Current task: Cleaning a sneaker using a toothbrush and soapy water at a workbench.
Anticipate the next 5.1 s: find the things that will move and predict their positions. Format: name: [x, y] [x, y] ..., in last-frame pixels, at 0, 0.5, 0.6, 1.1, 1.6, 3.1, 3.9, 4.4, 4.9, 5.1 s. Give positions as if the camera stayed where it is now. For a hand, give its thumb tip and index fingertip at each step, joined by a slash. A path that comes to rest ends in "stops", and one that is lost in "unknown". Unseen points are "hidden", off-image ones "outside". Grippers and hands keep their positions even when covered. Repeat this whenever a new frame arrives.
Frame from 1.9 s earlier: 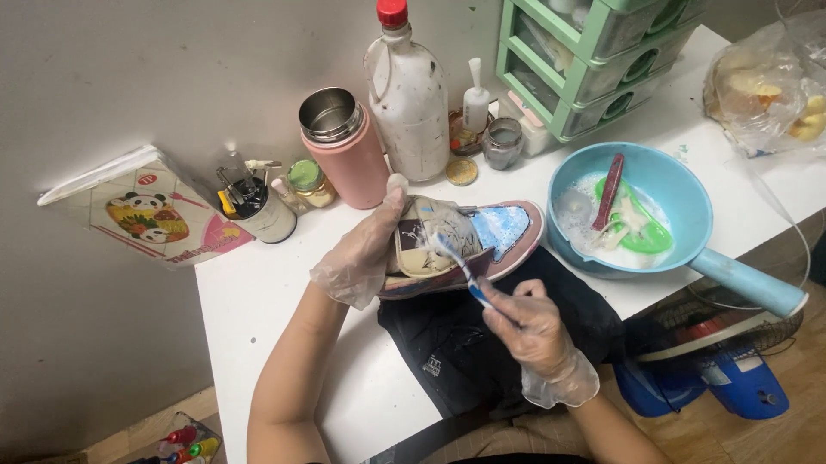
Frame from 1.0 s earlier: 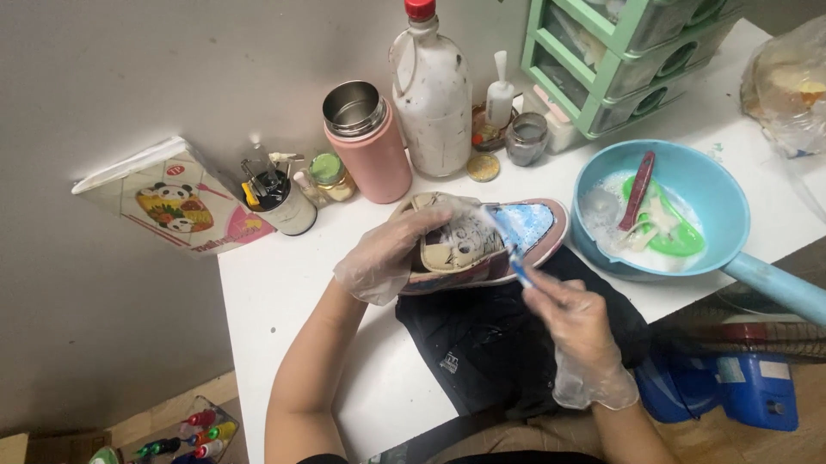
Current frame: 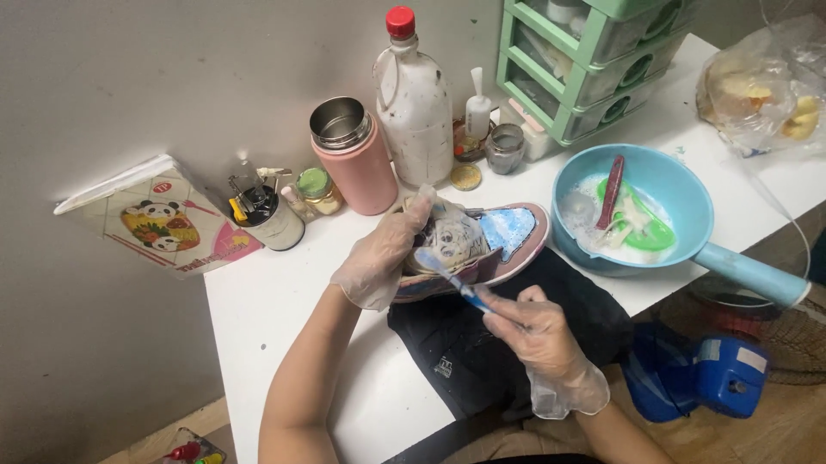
pink, beige and blue sneaker: [463, 250] [465, 246] [467, 244] [472, 242] [469, 247] [468, 247] [470, 239] [481, 223] [484, 223] [487, 230]
blue and white toothbrush: [462, 287] [476, 279] [490, 266] [476, 280] [477, 273] [483, 263] [499, 249] [511, 256] [668, 215] [638, 208]
left hand: [445, 179]/[418, 189] [437, 184]/[444, 200] [438, 181]/[456, 209] [439, 186]/[462, 215] [426, 188]/[431, 202] [439, 190]/[470, 213] [420, 204]/[441, 198] [435, 162]/[476, 193] [440, 164]/[484, 198] [439, 173]/[475, 200]
right hand: [478, 320]/[479, 298] [500, 314]/[495, 293] [507, 303]/[505, 280] [489, 311]/[486, 293] [489, 312]/[491, 282] [491, 299]/[488, 283] [505, 284]/[513, 253] [525, 295]/[527, 261] [692, 255]/[692, 228] [679, 240]/[661, 216]

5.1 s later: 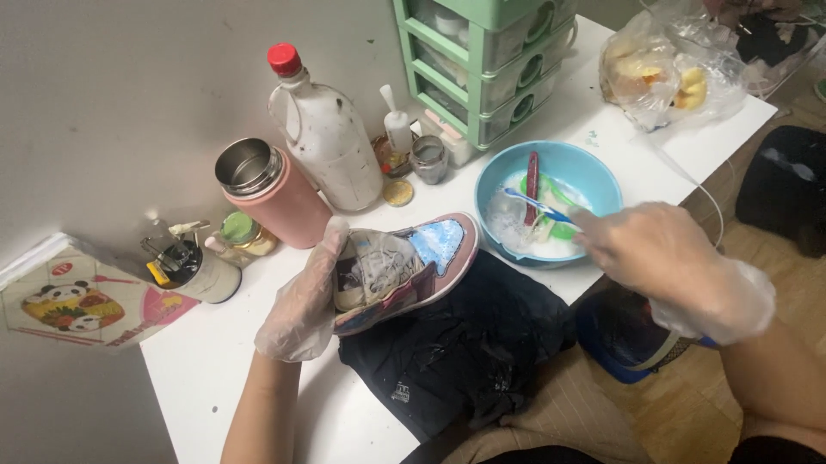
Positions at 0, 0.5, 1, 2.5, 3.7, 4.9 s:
blue and white toothbrush: [552, 214] [541, 232] [580, 247] [431, 300] [443, 291] [418, 272]
left hand: [337, 225]/[386, 241] [348, 215]/[411, 237] [348, 219]/[397, 229] [353, 241]/[381, 250] [344, 233]/[385, 232] [330, 225]/[350, 212]
right hand: [592, 240]/[573, 218] [568, 244]/[557, 236] [641, 247]/[605, 241] [456, 333]/[451, 305] [463, 328]/[459, 298] [438, 311]/[432, 278]

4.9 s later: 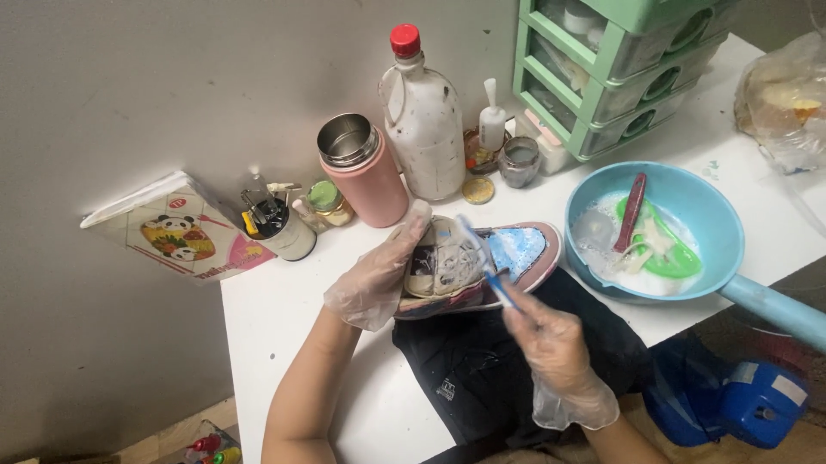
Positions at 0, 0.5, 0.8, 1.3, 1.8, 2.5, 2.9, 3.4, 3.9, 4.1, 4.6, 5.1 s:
blue and white toothbrush: [492, 275] [484, 263] [477, 278] [493, 285] [506, 287] [481, 315] [492, 295] [493, 295] [493, 297] [502, 289] [499, 306] [485, 290]
left hand: [425, 212]/[438, 202] [421, 209]/[472, 246] [420, 199]/[469, 236] [418, 227]/[421, 209] [437, 210]/[456, 232] [424, 204]/[463, 242] [413, 269]/[430, 219] [419, 205]/[452, 235] [421, 213]/[439, 222] [416, 214]/[422, 212] [419, 204]/[443, 220] [416, 199]/[453, 226]
right hand: [504, 319]/[505, 284] [494, 293]/[487, 269] [494, 312]/[491, 283] [509, 330]/[507, 296] [517, 325]/[518, 292] [501, 344]/[500, 320] [507, 333]/[508, 305] [505, 333]/[507, 302] [509, 334]/[511, 307] [514, 328]/[515, 299] [513, 348]/[512, 317] [500, 328]/[499, 301]

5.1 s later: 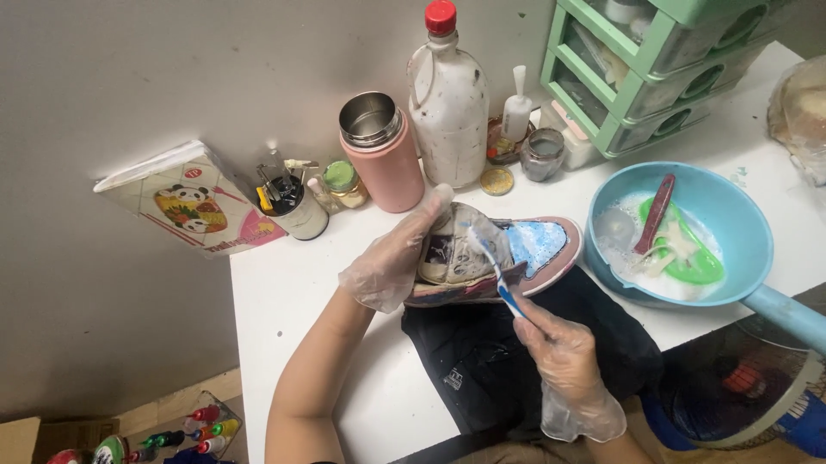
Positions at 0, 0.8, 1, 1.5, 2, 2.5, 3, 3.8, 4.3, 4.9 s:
blue and white toothbrush: [502, 284] [495, 269] [481, 272] [497, 262] [497, 261] [503, 270] [507, 268] [501, 290] [525, 294] [493, 302]
left hand: [448, 185]/[481, 216] [436, 181]/[475, 200] [437, 187]/[482, 189] [436, 185]/[485, 189] [441, 193]/[494, 236] [449, 188]/[485, 241] [440, 184]/[480, 210] stops
right hand: [514, 323]/[516, 296] [503, 306]/[506, 274] [498, 314]/[501, 278] [502, 310]/[507, 275] [500, 315]/[503, 280] [505, 319]/[509, 287] [512, 319]/[514, 289] [519, 331]/[519, 305] [537, 333]/[537, 312] [523, 338]/[522, 315]

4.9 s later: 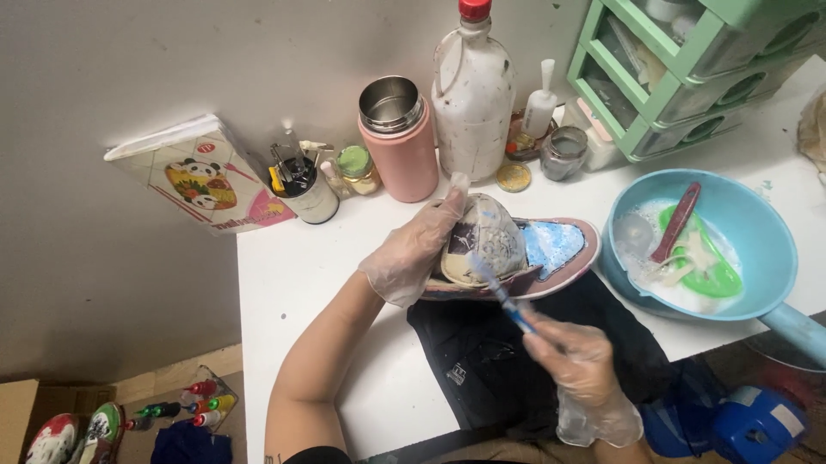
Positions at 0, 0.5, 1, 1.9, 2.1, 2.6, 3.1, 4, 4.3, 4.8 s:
pink, beige and blue sneaker: [508, 253] [511, 250] [510, 250] [516, 241] [524, 235] [526, 234] [522, 249] [546, 231] [517, 239] [516, 238]
blue and white toothbrush: [505, 300] [511, 294] [541, 269] [532, 289] [535, 291] [611, 302] [733, 283] [793, 258] [779, 268] [696, 252]
left hand: [462, 182]/[499, 211] [464, 181]/[501, 214] [474, 185]/[492, 203] [467, 239]/[491, 217] [488, 197]/[508, 213] [484, 171]/[519, 202] [493, 190]/[508, 197] [510, 173]/[537, 206] [480, 181]/[493, 206] [477, 181]/[488, 206]
right hand: [532, 339]/[533, 316] [535, 334]/[538, 312] [552, 311]/[551, 283] [558, 336]/[542, 302] [561, 334]/[549, 306] [657, 361]/[637, 327] [761, 325]/[757, 310] outside outside [750, 264]/[722, 249]

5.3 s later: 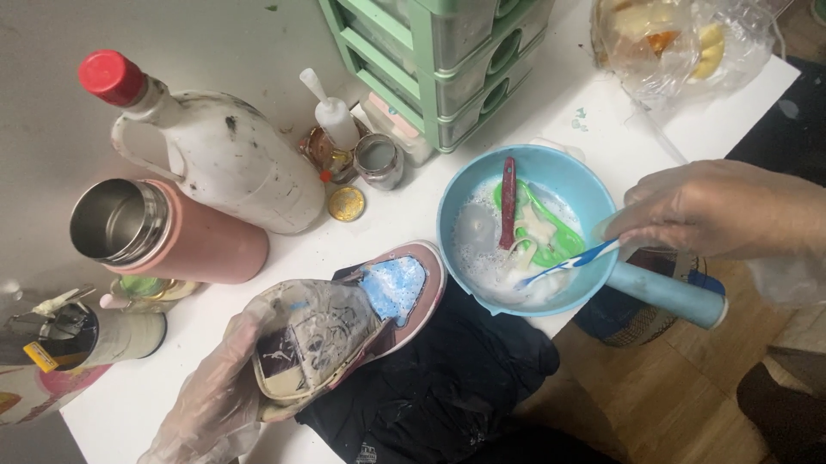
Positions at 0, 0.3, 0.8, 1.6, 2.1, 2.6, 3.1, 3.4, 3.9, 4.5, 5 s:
pink, beige and blue sneaker: [345, 329] [338, 325] [329, 341] [327, 348] [319, 356] [318, 351] [303, 370] [309, 363] [306, 366] [304, 369] [322, 348]
blue and white toothbrush: [580, 259] [605, 259] [589, 254] [617, 239] [628, 235] [442, 302] [398, 344] [406, 331] [402, 333] [374, 329] [354, 335]
left hand: [261, 299]/[311, 294] [246, 308]/[291, 287] [246, 327]/[306, 304] [261, 326]/[311, 308] [258, 333]/[306, 315] [266, 339]/[291, 313] [255, 346]/[284, 335] [257, 344]/[275, 333] [264, 352]/[284, 346] [253, 408]/[299, 331] [277, 386]/[300, 303]
right hand: [633, 249]/[602, 244] [660, 233]/[633, 239] [642, 230]/[616, 247] [683, 237]/[673, 262] [687, 238]/[680, 276] [471, 343]/[462, 314] [419, 374]/[408, 351] [426, 364]/[418, 346] [421, 368]/[415, 350] [406, 349]/[394, 328] [389, 362]/[373, 346]

